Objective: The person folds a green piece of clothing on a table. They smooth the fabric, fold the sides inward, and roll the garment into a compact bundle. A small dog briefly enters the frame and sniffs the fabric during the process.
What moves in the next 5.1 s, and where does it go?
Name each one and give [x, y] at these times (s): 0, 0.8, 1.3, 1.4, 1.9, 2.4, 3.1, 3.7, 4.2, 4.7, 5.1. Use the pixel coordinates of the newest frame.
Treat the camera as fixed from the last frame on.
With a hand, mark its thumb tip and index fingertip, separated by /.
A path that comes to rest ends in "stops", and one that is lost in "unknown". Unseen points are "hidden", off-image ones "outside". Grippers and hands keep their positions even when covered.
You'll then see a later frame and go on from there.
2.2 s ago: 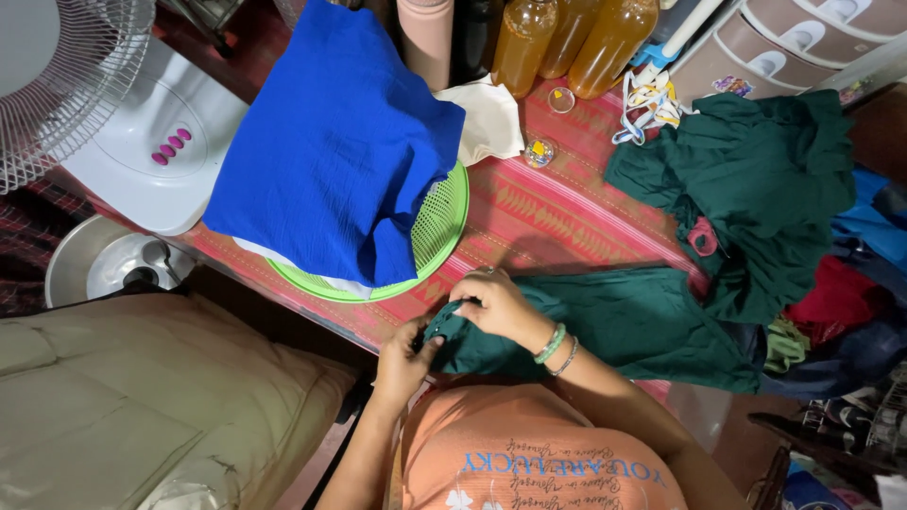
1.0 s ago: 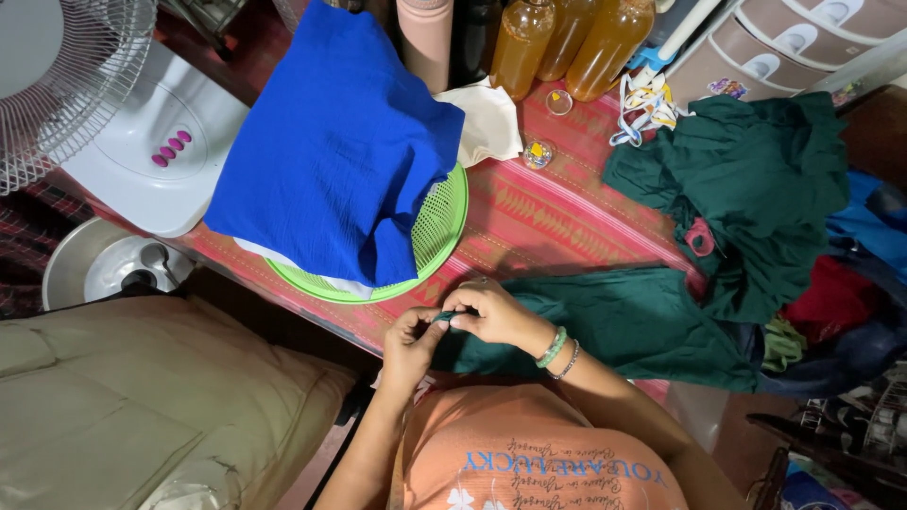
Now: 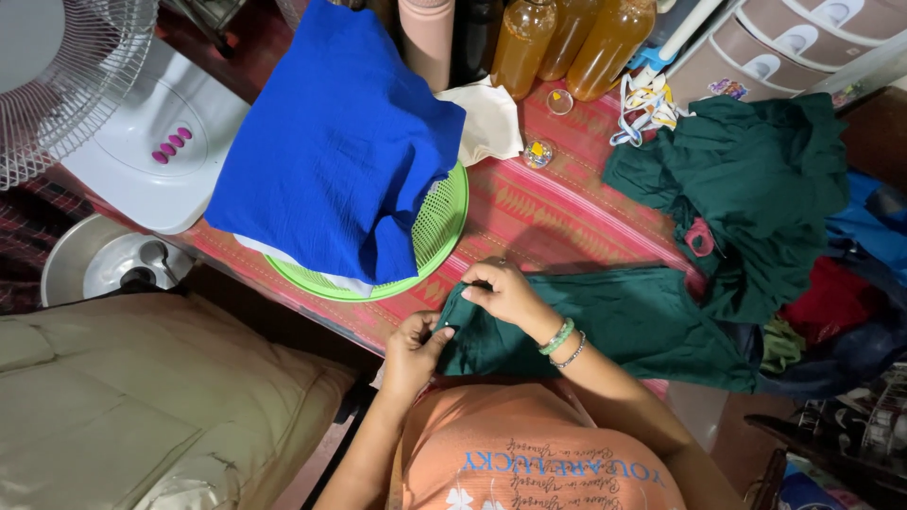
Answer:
left hand: [453, 330]/[447, 316] [451, 344]/[461, 299] [457, 345]/[450, 287] [456, 346]/[450, 288] [462, 348]/[465, 296] [453, 344]/[472, 300] [459, 333]/[448, 312] [446, 316]/[443, 317] [452, 319]/[448, 325] [461, 330]/[454, 327] [466, 333]/[454, 341]
right hand: [461, 292]/[463, 283] [459, 289]/[459, 277] [454, 319]/[452, 313] [454, 320]/[452, 315] [471, 304]/[477, 303] [488, 302]/[485, 283] [470, 288]/[467, 284] [469, 289]/[465, 283] [477, 301]/[469, 296] stops

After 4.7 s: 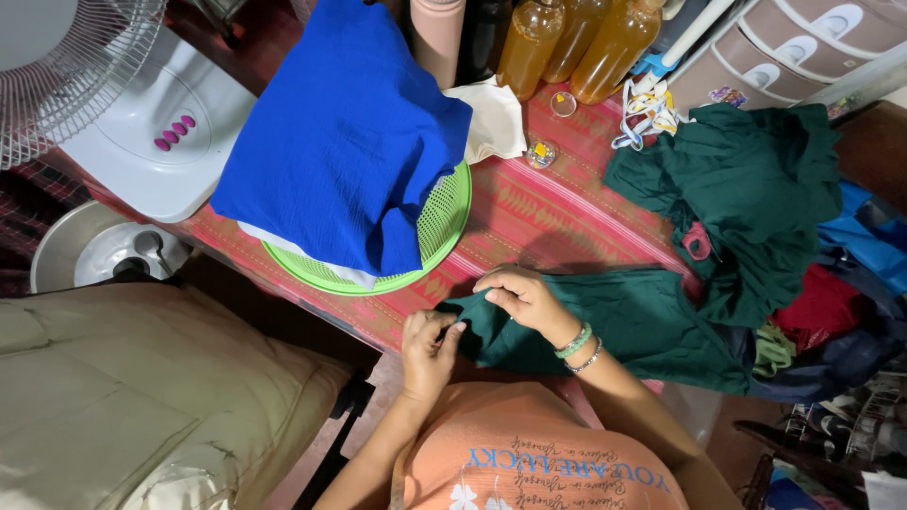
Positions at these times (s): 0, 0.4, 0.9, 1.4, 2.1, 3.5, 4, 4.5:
left hand: [463, 323]/[456, 321] [468, 327]/[455, 334] [467, 332]/[453, 318] [460, 328]/[453, 326] [464, 336]/[455, 335] [452, 341]/[459, 320] [448, 333]/[457, 322] [436, 329]/[442, 308]
right hand: [483, 292]/[476, 288] [485, 291]/[478, 288] [488, 291]/[481, 287] [488, 299]/[480, 296] [488, 301]/[483, 297] [459, 289]/[463, 288] [454, 294]/[462, 295] [463, 283]/[459, 278]

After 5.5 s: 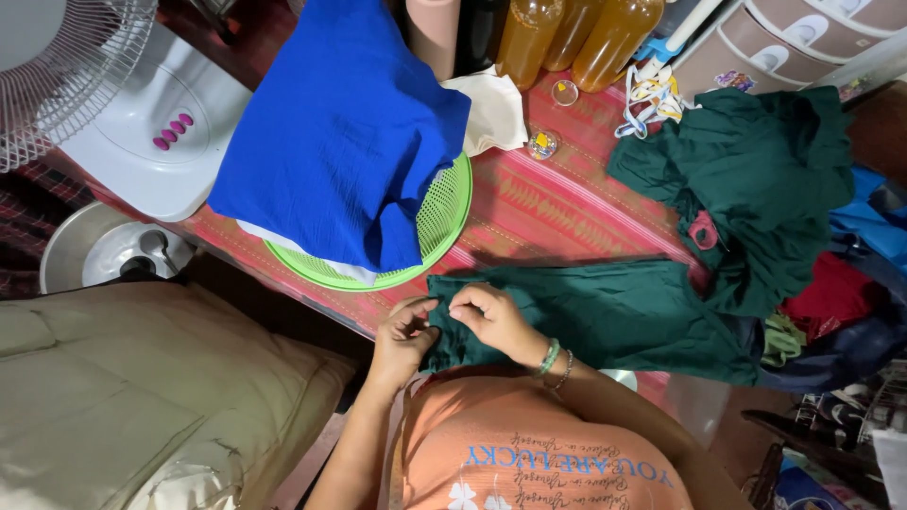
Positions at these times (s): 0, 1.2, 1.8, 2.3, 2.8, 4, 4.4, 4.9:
long dark green fabric piece: [592, 316] [593, 314] [595, 315] [595, 316] [594, 313] [567, 315] stops
left hand: [435, 330]/[434, 300] [449, 340]/[447, 299] [454, 347]/[453, 306] [457, 347]/[451, 312] [436, 337]/[434, 303] [466, 323]/[448, 286] [464, 324]/[441, 285] [486, 375]/[486, 328]
right hand: [450, 308]/[450, 305] [449, 311]/[455, 316] [452, 320]/[459, 321] [454, 324]/[462, 329] [463, 322]/[450, 315] [512, 330]/[522, 290] [624, 303]/[644, 274] [555, 333]/[570, 300]

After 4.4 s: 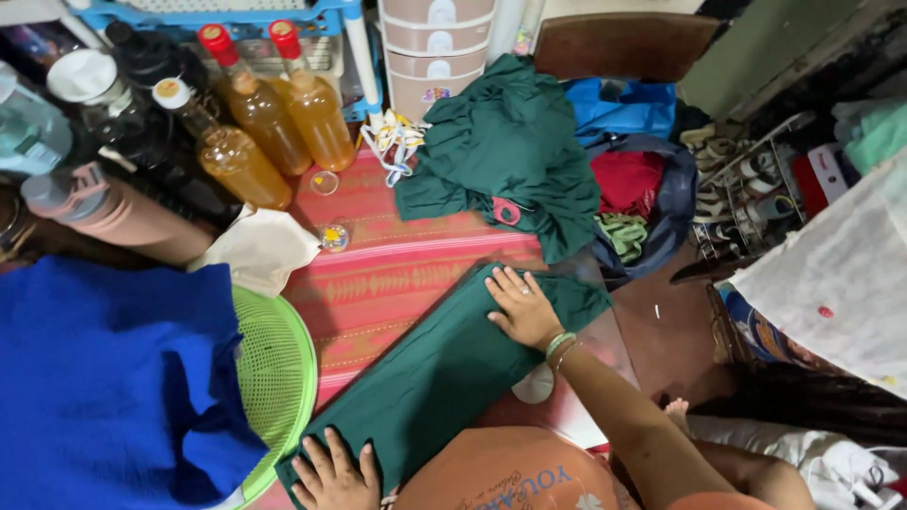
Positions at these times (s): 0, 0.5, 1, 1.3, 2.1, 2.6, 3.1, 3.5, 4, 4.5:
long dark green fabric piece: [451, 368] [451, 368] [451, 368] [451, 368] [451, 368] [481, 347] [481, 348] [479, 348] [475, 357] [464, 353]
left hand: [369, 442]/[324, 426] [413, 476]/[380, 439] unknown
right hand: [484, 316]/[483, 280] [452, 381]/[442, 346] [563, 314]/[555, 282] [562, 313]/[555, 281] [503, 280]/[504, 256] [506, 279]/[508, 270] [508, 281]/[509, 271] [501, 266]/[508, 259] [498, 266]/[497, 255] [504, 256]/[503, 250]

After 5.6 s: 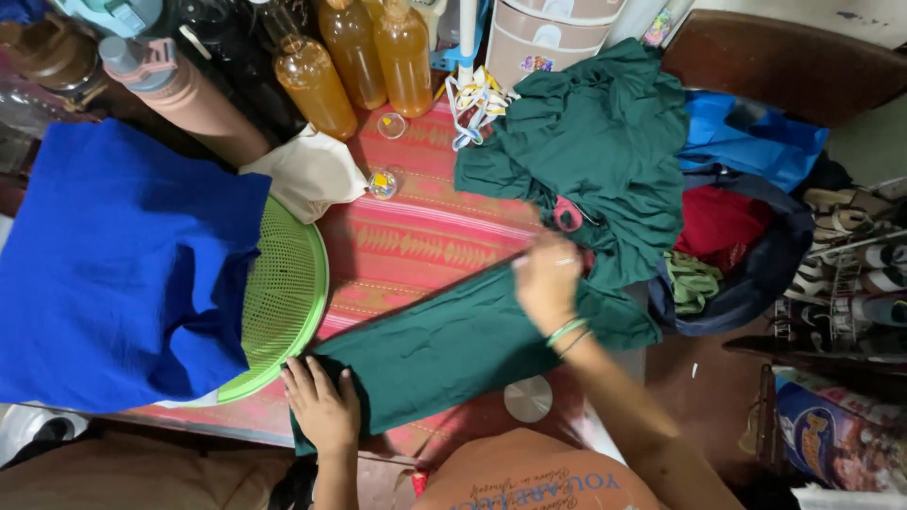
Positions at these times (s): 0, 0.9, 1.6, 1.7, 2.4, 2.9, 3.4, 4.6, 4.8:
long dark green fabric piece: [456, 347] [454, 343] [479, 339] [479, 339] [479, 339] [521, 340] [521, 347] [527, 359] [539, 373]
left hand: [347, 370]/[308, 355] [301, 389]/[267, 390] [374, 392]/[341, 369] [373, 395]/[337, 369] [462, 368]/[445, 332] [554, 282]/[550, 253] [554, 267]/[550, 272] [569, 284]/[563, 275] [590, 292]/[584, 284]
right hand: [519, 264]/[523, 253] [511, 300]/[520, 260] [398, 400]/[382, 359] [385, 412]/[368, 372] [514, 337]/[515, 301] [646, 339]/[670, 316] [653, 333]/[669, 322] [674, 372]/[678, 360] [696, 389]/[701, 379]

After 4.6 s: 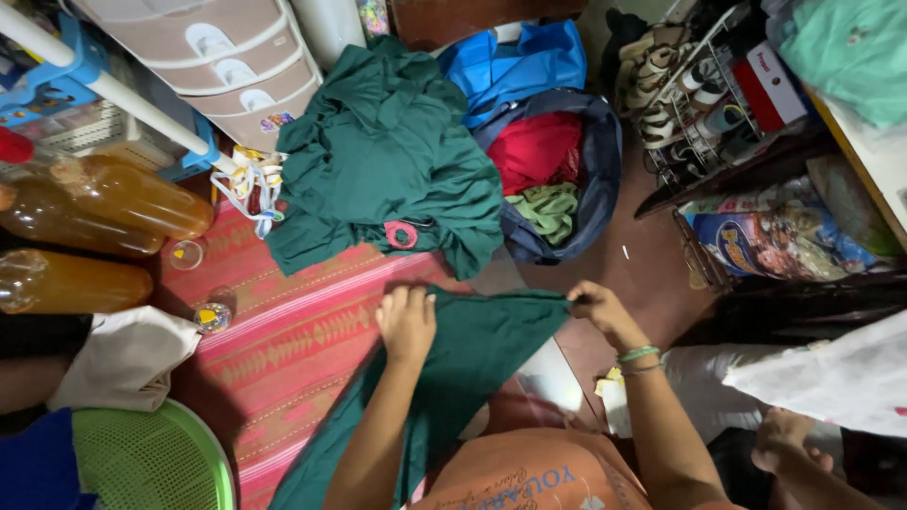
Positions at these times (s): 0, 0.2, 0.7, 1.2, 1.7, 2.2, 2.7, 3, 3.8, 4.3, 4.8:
long dark green fabric piece: [437, 385] [456, 389] [395, 420] [435, 423] [392, 350] [413, 403] [418, 476] stops
left hand: [432, 296]/[422, 291] [453, 291]/[445, 287] [473, 374]/[455, 341] [330, 473]/[309, 448] [218, 459]/[206, 457] outside outside [344, 485]/[304, 467] outside/[281, 503] outside unknown
right hand: [567, 307]/[565, 295] [593, 308]/[593, 297] [469, 314]/[453, 304] [494, 308]/[483, 303] [583, 235]/[568, 239] [555, 350]/[538, 354] [537, 402]/[522, 389] [372, 505]/[346, 465] [364, 480]/[353, 432] [459, 377]/[459, 334] [513, 313]/[517, 290]

